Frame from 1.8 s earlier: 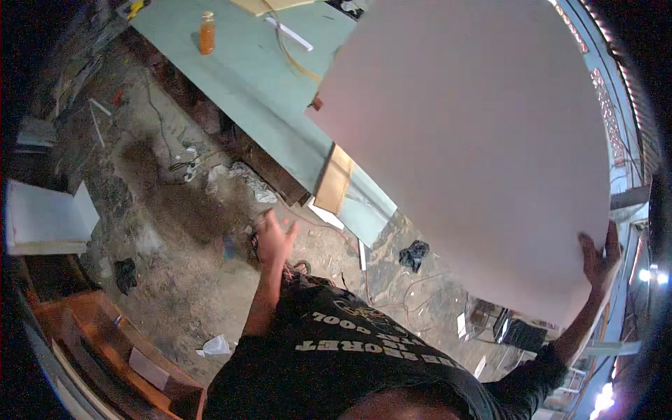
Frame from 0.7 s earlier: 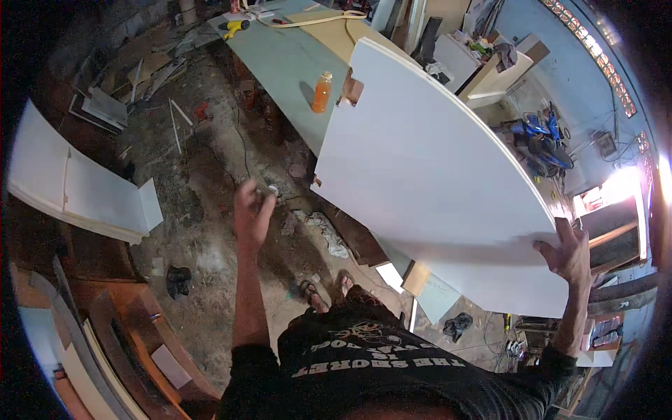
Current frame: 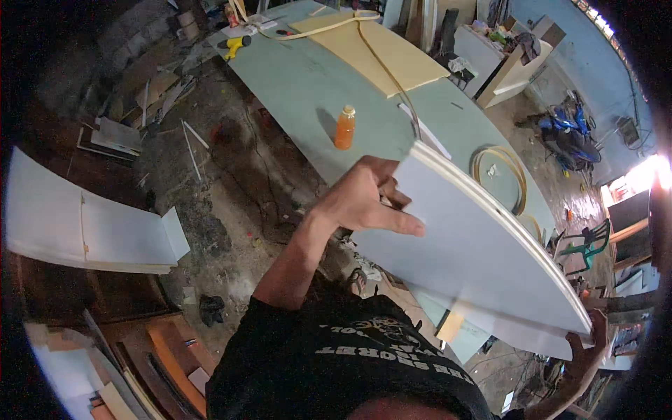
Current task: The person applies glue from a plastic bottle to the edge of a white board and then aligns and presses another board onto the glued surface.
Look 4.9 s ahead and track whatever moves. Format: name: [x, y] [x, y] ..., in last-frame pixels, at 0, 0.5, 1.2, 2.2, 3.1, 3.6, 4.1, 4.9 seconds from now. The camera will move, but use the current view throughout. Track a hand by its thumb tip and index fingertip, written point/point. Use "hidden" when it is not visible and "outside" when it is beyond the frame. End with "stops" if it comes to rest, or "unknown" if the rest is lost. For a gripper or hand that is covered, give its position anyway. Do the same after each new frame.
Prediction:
large white board: [472, 257] [506, 277] [486, 284] [547, 369] [545, 342] [550, 325] [562, 342] [544, 314]
plastic bottle of orange glue: [344, 128] [344, 128] [354, 134] [620, 290] outside [510, 400] [510, 392] [528, 347]
left hand: [421, 228]/[428, 171] [430, 242]/[424, 210] [361, 145]/[359, 132] [605, 301]/[614, 267] [556, 308]/[571, 283] [574, 302]/[589, 286] [576, 344]/[590, 319] [587, 335]/[594, 311]
right hand: [568, 343]/[592, 312] [558, 328]/[591, 298] [544, 325]/[581, 294] [567, 309]/[607, 296] outside [516, 407]/[517, 399] [517, 397]/[516, 391] [537, 346]/[533, 343]

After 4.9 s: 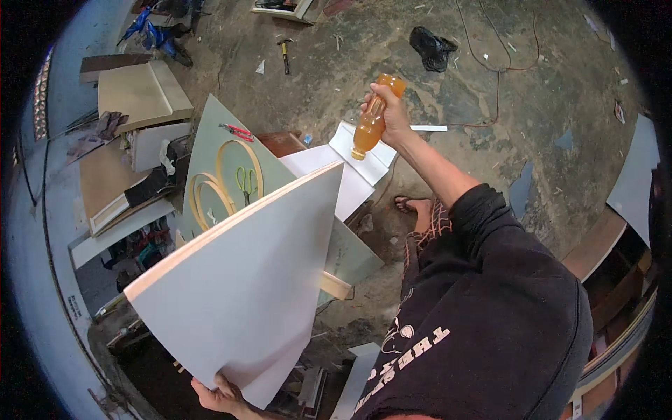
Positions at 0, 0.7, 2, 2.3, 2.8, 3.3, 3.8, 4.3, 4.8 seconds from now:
plastic bottle of orange glue: [376, 115] [366, 128] [368, 119] [358, 119] [361, 120] [371, 129] [352, 119] [359, 124] [352, 120]
left hand: [214, 372]/[201, 367] [212, 384]/[193, 377] [219, 379]/[202, 378] [207, 382]/[193, 378] [216, 381]/[203, 383] [209, 387]/[192, 380] stops
right hand: [374, 86]/[372, 90] [365, 100]/[367, 105] [363, 94]/[363, 98] [351, 92]/[351, 100] [353, 92]/[354, 99] [362, 104]/[365, 109] [345, 90]/[344, 99] [351, 98]/[352, 106] [343, 94]/[343, 101]

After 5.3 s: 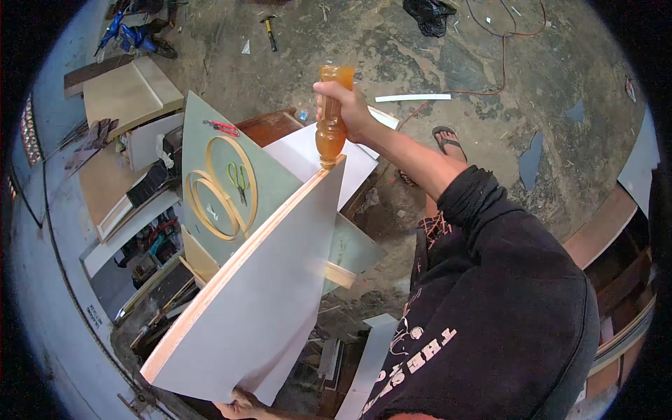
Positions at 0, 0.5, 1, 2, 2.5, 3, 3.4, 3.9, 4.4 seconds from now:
plastic bottle of orange glue: [333, 113] [330, 116] [358, 106] [328, 119] [278, 138] [286, 139] [311, 123] [263, 145] [343, 116]
right hand: [318, 85]/[319, 92] [314, 91]/[317, 97] [349, 81]/[349, 82] [320, 78]/[314, 88] [259, 91]/[251, 96] [275, 81]/[261, 94] [296, 79]/[289, 92] [238, 88]/[227, 101] [334, 81]/[333, 92]

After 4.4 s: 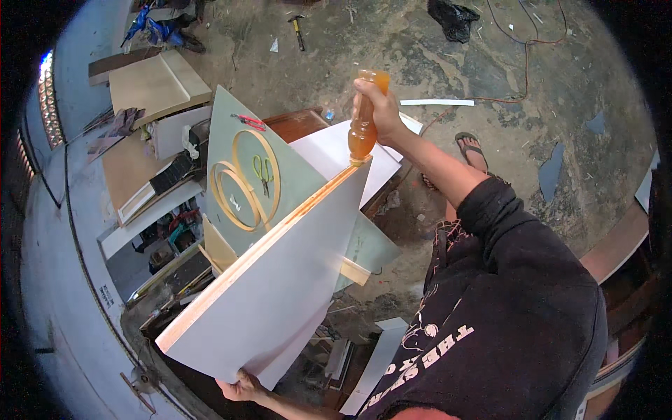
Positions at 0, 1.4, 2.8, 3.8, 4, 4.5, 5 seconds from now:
plastic bottle of orange glue: [366, 115] [70, 298] [288, 151] [254, 163] [217, 181] [305, 143] [341, 134]
left hand: [232, 369]/[220, 363] [252, 357]/[240, 365] [246, 365]/[234, 361] [240, 363]/[233, 363] stops

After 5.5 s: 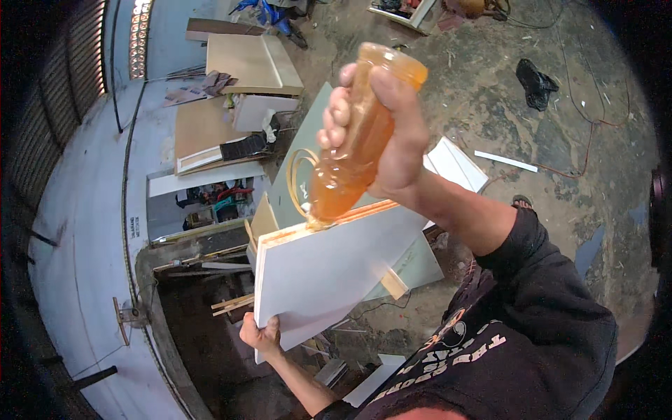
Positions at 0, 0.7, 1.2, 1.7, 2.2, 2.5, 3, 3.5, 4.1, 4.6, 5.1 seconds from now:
plastic bottle of orange glue: [360, 134] [279, 113] [289, 119] [367, 134] [333, 130] [284, 115] [402, 138] [372, 132] [424, 143] [450, 147] [433, 140]
left hand: [274, 314]/[260, 312] [278, 311]/[263, 316] [277, 311]/[262, 313] [274, 311]/[261, 313] [271, 309]/[259, 311] [272, 309]/[258, 309] [269, 308]/[255, 304] [269, 309]/[256, 307] [263, 311]/[250, 308] stops
right hand: [378, 71]/[343, 84] [285, 17]/[246, 52] [291, 32]/[256, 62] [380, 71]/[347, 84] [341, 69]/[305, 83] [273, 49]/[247, 63] [413, 93]/[394, 100] [378, 84]/[360, 92] [430, 106]/[417, 111] [455, 116]/[449, 125] [434, 107]/[430, 116]

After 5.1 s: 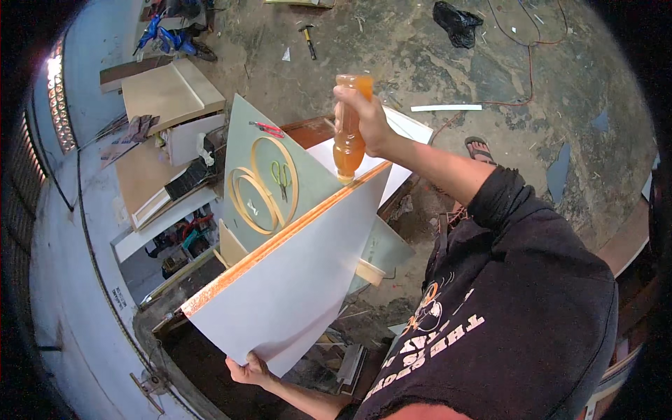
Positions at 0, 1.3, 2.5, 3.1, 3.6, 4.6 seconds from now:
large white board: [292, 278] [291, 276] [276, 298] [275, 336] [277, 355] [275, 346]
plastic bottle of orange glue: [351, 126] [369, 123] [226, 43] [137, 394] [192, 395] [158, 371]
left hand: [248, 352]/[237, 348] [245, 351]/[233, 347] [254, 339]/[247, 345] [261, 344]/[252, 351] [261, 351]/[252, 357] [266, 350]/[256, 359]
right hand: [340, 90]/[339, 101] [358, 92]/[356, 99] unknown

